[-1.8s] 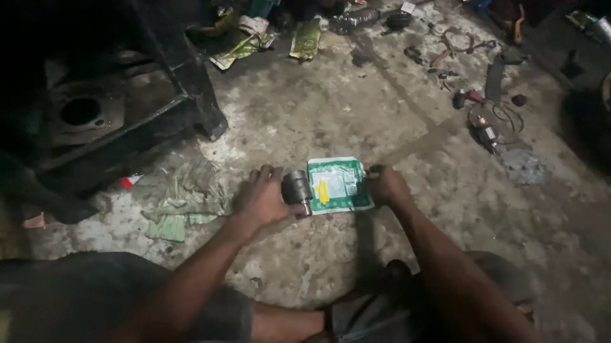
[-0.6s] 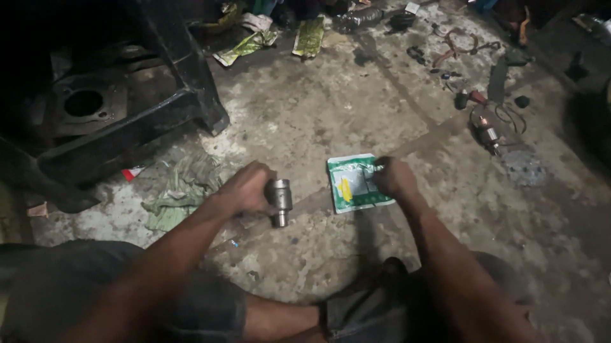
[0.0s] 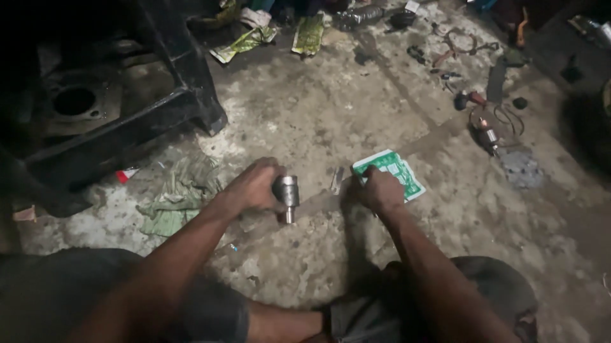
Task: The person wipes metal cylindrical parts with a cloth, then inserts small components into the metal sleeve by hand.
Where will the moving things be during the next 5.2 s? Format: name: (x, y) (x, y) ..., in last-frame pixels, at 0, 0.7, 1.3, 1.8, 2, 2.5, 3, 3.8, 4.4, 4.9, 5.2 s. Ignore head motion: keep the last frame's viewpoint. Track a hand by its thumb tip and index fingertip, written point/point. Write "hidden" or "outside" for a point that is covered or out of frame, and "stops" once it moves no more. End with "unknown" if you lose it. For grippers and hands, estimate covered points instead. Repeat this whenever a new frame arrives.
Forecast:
small flat metal strip: (336, 179) (325, 173) (307, 190) (305, 184) (303, 184) (308, 174) (312, 175) (312, 182) (313, 178) (321, 177) (319, 179)
left hand: (283, 210)/(281, 184) (292, 216)/(292, 186) (294, 218)/(298, 179) (293, 219)/(298, 179) (295, 217)/(298, 180) (299, 177)/(291, 171) (300, 213)/(299, 177) (299, 212)/(299, 180) (299, 213)/(297, 180) (296, 217)/(297, 191) (296, 213)/(299, 182)
right hand: (351, 186)/(362, 178) (339, 177)/(326, 171) (321, 187)/(311, 182) (310, 183)/(308, 180) (312, 179)/(307, 173) (318, 173)/(315, 169) (320, 175)/(317, 173) (321, 179)/(316, 178) (322, 174)/(318, 172) (328, 172)/(329, 174) (326, 174)/(324, 174)

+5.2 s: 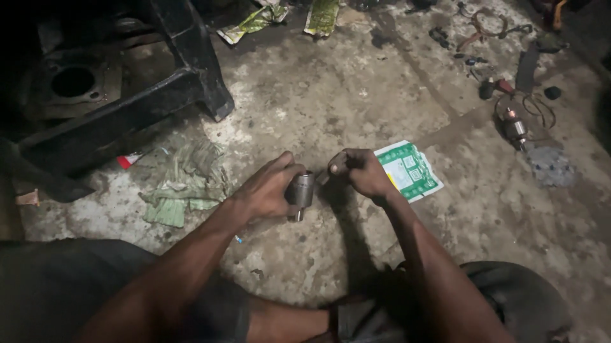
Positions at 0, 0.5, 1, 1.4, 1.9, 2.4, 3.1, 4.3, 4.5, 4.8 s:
small flat metal strip: (327, 173) (311, 179) (310, 177) (310, 174) (311, 175) (321, 166) (315, 174) (317, 183) (318, 169) (322, 163)
left hand: (301, 210)/(305, 176) (304, 206)/(304, 174) (304, 207)/(305, 175) (303, 208)/(307, 178) (308, 205)/(306, 173) (304, 205)/(303, 144) (304, 210)/(310, 145) (308, 210)/(311, 146) (305, 205)/(311, 145) (307, 205)/(314, 153)
right hand: (335, 168)/(332, 168) (316, 178)/(318, 174) (314, 176)/(315, 174) (321, 172)/(322, 166) (314, 178)/(316, 171) (327, 164)/(329, 162) (321, 168)/(331, 151) (322, 181)/(323, 174) (324, 174)/(321, 170) (330, 168)/(327, 162)

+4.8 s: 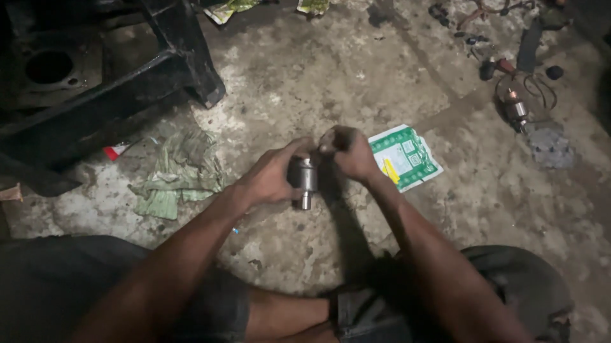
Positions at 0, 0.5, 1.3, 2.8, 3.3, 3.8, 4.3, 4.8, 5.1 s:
left hand: (305, 192)/(312, 137) (304, 200)/(299, 134) (311, 187)/(301, 122) (314, 189)/(307, 130) (312, 191)/(304, 130) (312, 194)/(301, 133) (318, 190)/(304, 128) (312, 188)/(302, 131) (312, 194)/(293, 130)

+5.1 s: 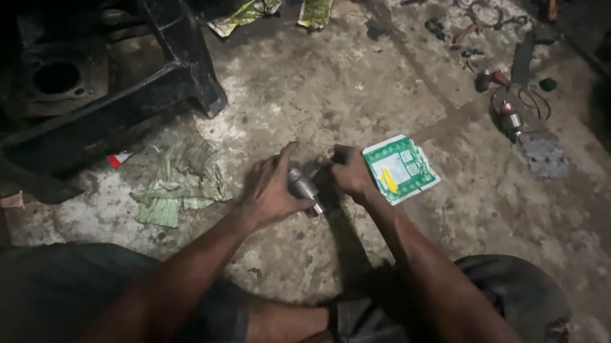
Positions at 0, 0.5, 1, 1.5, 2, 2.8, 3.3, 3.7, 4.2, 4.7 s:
green and white plastic packet: (400, 169) (400, 169) (400, 169) (400, 169) (404, 173) (390, 172) stops
small flat metal strip: (321, 167) (324, 162) (310, 162) (303, 172) (393, 138) (370, 174) (382, 180) (381, 183) (385, 174) (377, 168)
pale green cloth rag: (180, 182) (180, 182) (180, 182) (180, 182) (180, 182) (180, 182) (180, 182) (180, 182) (171, 193) (257, 170)
left hand: (309, 204)/(292, 140) (310, 204)/(290, 145) (314, 202)/(291, 141) (309, 198)/(286, 138) (302, 196)/(294, 138) (289, 191)/(294, 160) (285, 191)/(290, 159) (284, 181)/(286, 153) (219, 185)/(212, 156) (256, 148)/(248, 136)
right hand: (320, 157)/(327, 161) (321, 156)/(330, 158) (310, 159)/(316, 159) (307, 166)/(307, 158) (396, 141)/(393, 138) (361, 185)/(369, 179) (390, 182)/(396, 189) (387, 184)/(388, 183) (396, 162)/(405, 164) (358, 169)/(366, 169)

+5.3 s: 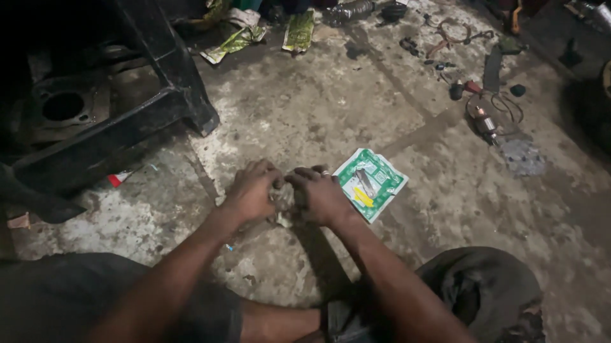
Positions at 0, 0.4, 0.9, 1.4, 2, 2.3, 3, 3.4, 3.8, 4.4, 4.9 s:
stepped metal cylinder: hidden hidden hidden hidden hidden (285, 170) (264, 159) (271, 165) (279, 172) (295, 185) (277, 192)
pale green cloth rag: (283, 198) (281, 199) (288, 190) (284, 206) (269, 213) (276, 201) (276, 181) (272, 181) (285, 179) (295, 189) (277, 194)
left hand: (280, 205)/(278, 182) (279, 212)/(283, 175) (285, 194)/(288, 170) (286, 203)/(286, 183) (291, 229)/(290, 210) (291, 185)/(291, 179) (260, 174)/(275, 174) (266, 171)/(280, 169) (262, 168)/(281, 164) (271, 157)/(301, 161) (236, 169)/(270, 173)
right hand: (295, 211)/(290, 175) (295, 207)/(285, 175) (301, 185)/(297, 163) (303, 223)/(298, 198) (334, 203)/(331, 181) (304, 212)/(303, 176) (287, 175)/(285, 160) (274, 174)/(288, 152) (303, 153)/(285, 157) (325, 146)/(317, 172) (297, 163)/(293, 166)

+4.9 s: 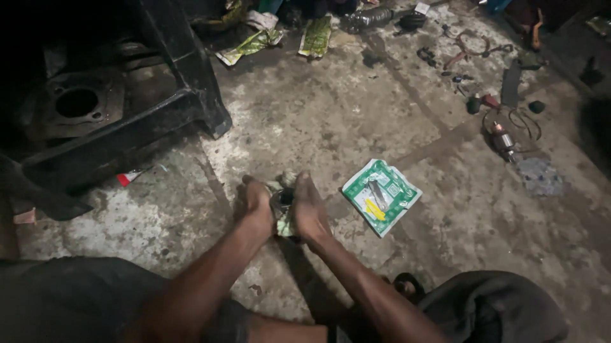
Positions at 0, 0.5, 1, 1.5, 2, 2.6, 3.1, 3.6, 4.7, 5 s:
stepped metal cylinder: (284, 203) (297, 205) (278, 191) (300, 211) (278, 191) (278, 190) (277, 189) (278, 184) (262, 179) (291, 176)
pale green cloth rag: (284, 207) (303, 201) (293, 183) (307, 205) (293, 186) (305, 191) (312, 177) (293, 175) (280, 186) (309, 201)
left hand: (242, 177)/(276, 182) (245, 169)/(288, 174) (247, 161)/(273, 162) (274, 158)/(322, 183) (242, 160)/(281, 168) (269, 160)/(293, 165) (231, 152)/(281, 159) (255, 152)/(292, 159) (256, 153)/(263, 159) (290, 156)/(287, 146)
right hand: (305, 175)/(301, 177) (334, 168)/(311, 178) (287, 184)/(297, 165) (325, 162)/(325, 177) (292, 181)/(299, 170) (314, 162)/(320, 165) (340, 144)/(308, 149) (292, 179)/(300, 166) (275, 198)/(283, 173) (315, 172)/(299, 175)

